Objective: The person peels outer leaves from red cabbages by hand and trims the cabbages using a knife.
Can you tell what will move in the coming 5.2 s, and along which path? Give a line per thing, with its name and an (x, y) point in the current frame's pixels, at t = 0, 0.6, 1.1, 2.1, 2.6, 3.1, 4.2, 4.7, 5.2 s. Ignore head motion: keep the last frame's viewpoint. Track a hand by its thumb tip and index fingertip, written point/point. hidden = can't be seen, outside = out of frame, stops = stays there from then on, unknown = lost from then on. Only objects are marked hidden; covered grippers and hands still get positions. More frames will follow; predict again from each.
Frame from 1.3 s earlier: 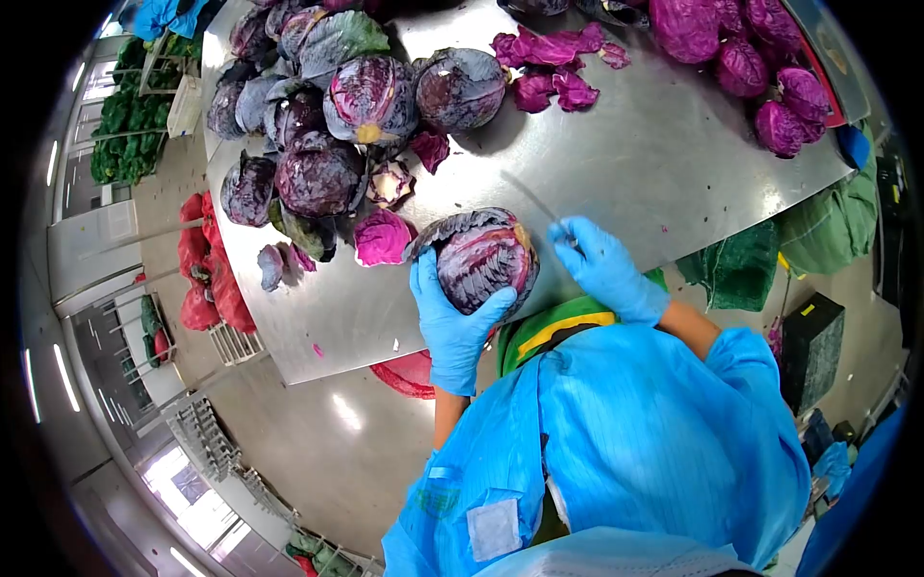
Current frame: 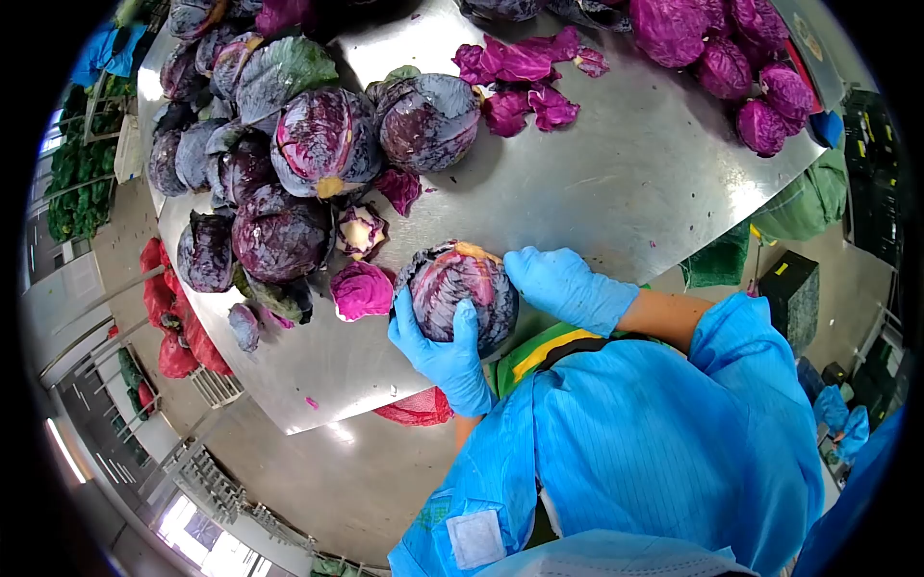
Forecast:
red cabbage head: (458, 297) (478, 304) (446, 359) (455, 372) (443, 381) (464, 344) (462, 336) (476, 333) (451, 348)
small knife: hidden hidden (489, 315) hidden hidden (447, 312) hidden (449, 245) (443, 311)
grayish purple leaf piece: hidden hidden hidden (460, 369) (574, 149) (591, 115) stops
magenta cabbage leaf: hidden hidden hidden hidden hidden (448, 311) (606, 119) stops
left hand: (466, 302)/(403, 290) (489, 305)/(422, 287) (442, 385)/(394, 365) (451, 388)/(402, 369) (427, 407)/(392, 349) (489, 354)/(397, 321) (502, 354)/(389, 325) (515, 347)/(413, 321) (482, 348)/(390, 333)
right hand: (519, 278)/(522, 272) (535, 281)/(537, 275) (497, 330)/(480, 299) (456, 343)/(450, 314) (545, 199)/(549, 161) (478, 323)/(462, 277) (513, 297)/(500, 242) (466, 270)/(465, 255) (463, 314)/(471, 300)

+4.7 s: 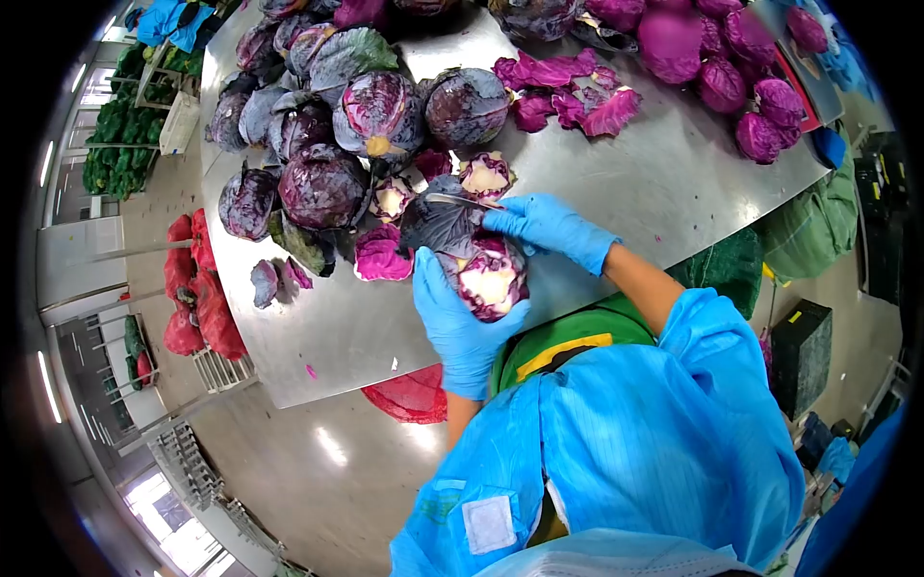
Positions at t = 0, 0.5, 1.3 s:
red cabbage head: (485, 277) (459, 295) (468, 280)
small knife: (471, 203) (457, 260) (469, 238)
left hand: (521, 303)/(429, 251) (489, 297)/(405, 267) (517, 289)/(416, 265)
right hand: (483, 223)/(484, 219) (476, 266)/(484, 253) (485, 249)/(482, 209)

